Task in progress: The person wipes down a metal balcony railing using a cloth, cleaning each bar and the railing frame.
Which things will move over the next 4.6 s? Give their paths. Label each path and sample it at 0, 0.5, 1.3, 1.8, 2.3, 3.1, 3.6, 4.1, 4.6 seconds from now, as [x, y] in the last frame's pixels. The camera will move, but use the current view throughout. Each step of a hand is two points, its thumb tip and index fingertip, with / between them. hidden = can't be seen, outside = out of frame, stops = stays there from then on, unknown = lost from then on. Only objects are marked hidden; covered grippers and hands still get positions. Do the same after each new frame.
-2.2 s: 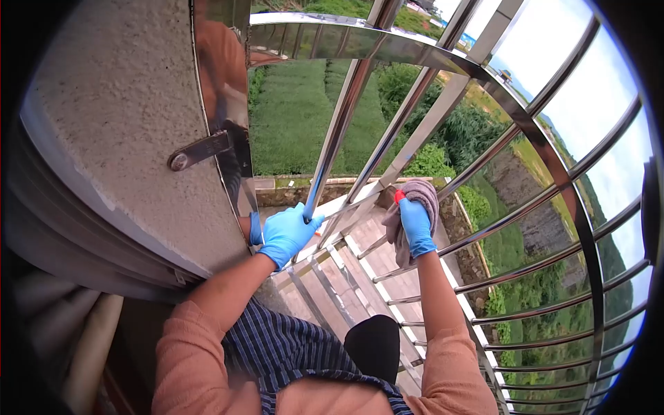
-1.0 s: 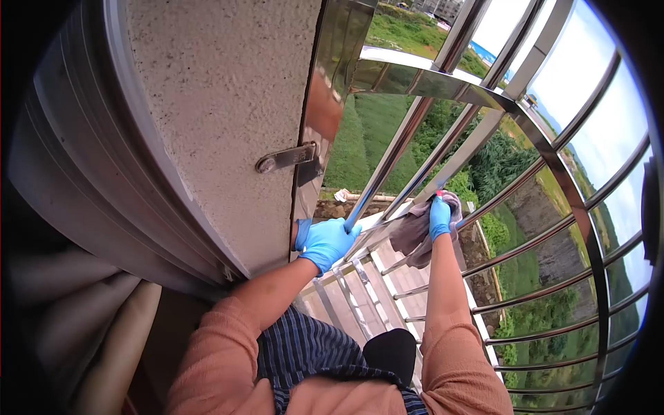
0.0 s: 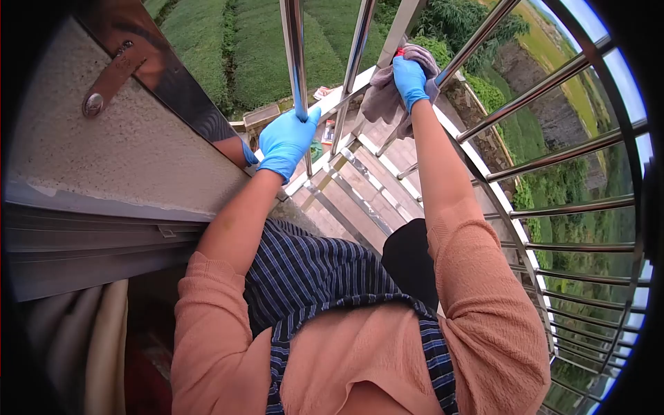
grey-purple cleaning cloth: [392, 86] [383, 140] [380, 120] [375, 114] [417, 160] [403, 146] [424, 179] [431, 169] [431, 152]
left hand: [320, 111]/[304, 125] [323, 113]/[303, 125] [325, 115]/[308, 122] [321, 111]/[301, 122] [317, 112]/[297, 118] [320, 110]/[298, 118] [317, 109]/[296, 116] [319, 110]/[295, 115] [314, 107]/[290, 113]
right hand: [395, 59]/[398, 67] [382, 128]/[382, 123] [371, 112]/[376, 108] [396, 96]/[393, 92] [418, 144]/[421, 141] [418, 124]/[422, 117] [435, 176]/[428, 153] [418, 160]/[426, 153] [427, 146]/[431, 141]

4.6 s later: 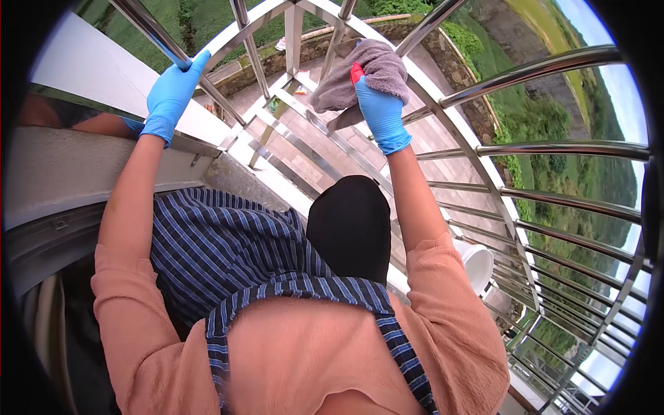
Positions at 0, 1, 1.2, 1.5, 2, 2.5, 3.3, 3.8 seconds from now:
grey-purple cleaning cloth: [361, 77] [399, 58] [398, 64] [409, 81] [334, 90] [351, 39] [337, 20] [331, 23]
left hand: [207, 53]/[192, 67] [175, 50]/[170, 62] [182, 54]/[175, 65] [195, 56]/[186, 66] [198, 54]/[185, 69] [204, 59]/[191, 74] stops
right hand: [353, 70]/[361, 64] [382, 60]/[387, 55] [384, 68]/[386, 58] [391, 79]/[391, 67] [316, 95]/[317, 80] [344, 32]/[348, 30] [322, 14]/[326, 10] [336, 29]/[328, 16]

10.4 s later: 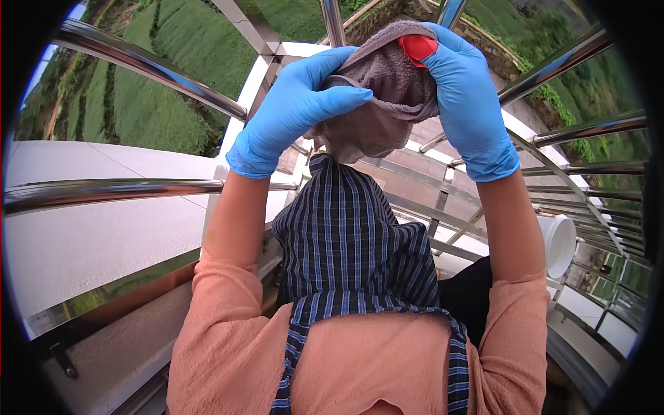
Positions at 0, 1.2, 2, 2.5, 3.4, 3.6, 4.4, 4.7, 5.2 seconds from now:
grey-purple cleaning cloth: [376, 91] [321, 107] [343, 106] [341, 110] [368, 93] [364, 93] [341, 114] [340, 106] [335, 114]
left hand: [354, 77]/[359, 56] [327, 24]/[323, 25] [319, 41]/[308, 38] [301, 92]/[307, 88] [329, 84]/[334, 88] [327, 96]/[331, 102] [286, 75]/[293, 70] [310, 73]/[307, 67] [298, 99]/[297, 94]
right hand: [415, 42]/[393, 33] [344, 81]/[328, 85] [372, 110]/[361, 118] [354, 38]/[355, 34] [348, 38]/[360, 33] [347, 40]/[360, 38] [356, 82]/[369, 70] [332, 61]/[352, 50] [346, 77]/[359, 63]

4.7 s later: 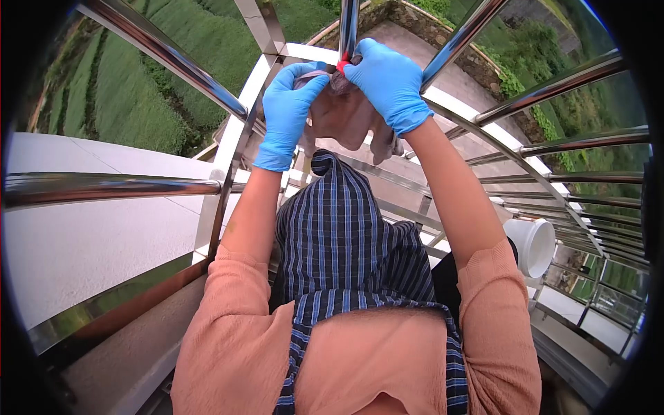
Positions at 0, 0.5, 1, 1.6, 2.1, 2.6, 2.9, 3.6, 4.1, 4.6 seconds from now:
grey-purple cleaning cloth: [344, 112] [338, 120] [385, 134] [405, 135] [418, 129] [406, 131] [391, 139] [381, 109] [390, 126] [418, 138]
left hand: [319, 78]/[315, 71] [302, 102]/[301, 98] [351, 66]/[335, 67] [389, 78]/[377, 76] [416, 100]/[406, 107] [382, 120]/[374, 125] [367, 99]/[360, 98] [407, 48]/[395, 42] [403, 60]/[387, 53] [401, 65]/[383, 56]
right hand: [341, 67]/[361, 59] [353, 84]/[365, 72] [413, 131]/[419, 130] [457, 92]/[455, 101] [404, 55]/[417, 55] [435, 77]/[442, 70] [437, 140]/[440, 133] [412, 92]/[387, 96] [432, 114]/[400, 118] [457, 139]/[433, 149]

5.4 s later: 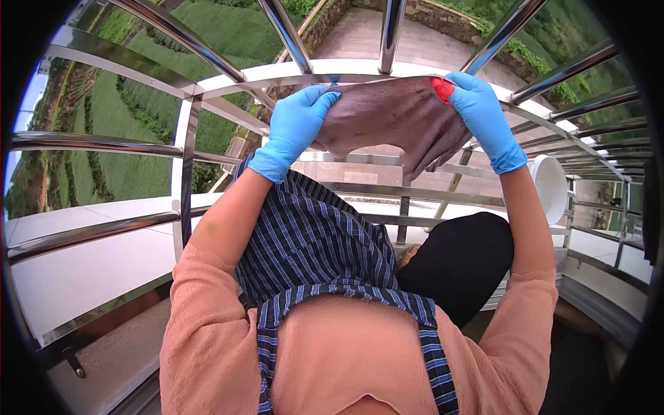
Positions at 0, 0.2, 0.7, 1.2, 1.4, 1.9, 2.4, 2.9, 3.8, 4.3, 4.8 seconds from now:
grey-purple cleaning cloth: [389, 118] [396, 107] [407, 106] [408, 103] [403, 112] [371, 128] [359, 106] [357, 109] [419, 145] [405, 125] [402, 106]
left hand: [335, 96]/[330, 98] [352, 110]/[346, 113] [381, 78]/[380, 97] [385, 126]/[373, 138] [382, 145]/[369, 148] [361, 44]/[343, 53] [383, 36]/[370, 33] [367, 48]/[356, 43] [373, 110]/[351, 107] [382, 93]/[370, 99] [386, 115]/[381, 114]
right hand: [436, 86]/[442, 96] [399, 48]/[408, 48] [373, 32]/[383, 36] [373, 48]/[388, 45] [392, 53]/[406, 52] [418, 132]/[426, 138] [384, 90]/[370, 104] [402, 96]/[383, 104] [466, 142]/[462, 151] [433, 35]/[431, 43] [385, 6]/[394, 13]

